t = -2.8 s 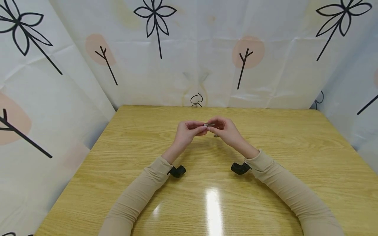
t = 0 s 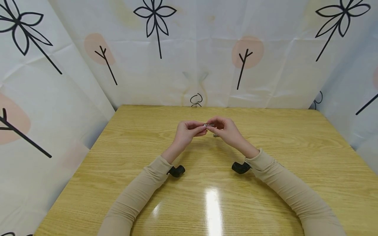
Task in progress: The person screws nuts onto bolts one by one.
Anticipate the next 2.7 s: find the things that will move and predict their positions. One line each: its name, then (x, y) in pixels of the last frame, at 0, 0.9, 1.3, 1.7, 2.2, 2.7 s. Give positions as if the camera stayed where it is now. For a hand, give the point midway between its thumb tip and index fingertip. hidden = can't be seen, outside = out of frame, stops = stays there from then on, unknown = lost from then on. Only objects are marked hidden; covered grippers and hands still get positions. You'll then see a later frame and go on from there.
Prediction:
silver bolt: (209, 125) (212, 126) (218, 136) (218, 141) stops
small silver nut: (206, 125) (209, 126) (216, 136) hidden hidden hidden
left hand: (205, 126) (207, 127) (214, 136) (214, 141) stops
right hand: (206, 126) (216, 126) (222, 136) (221, 140) stops

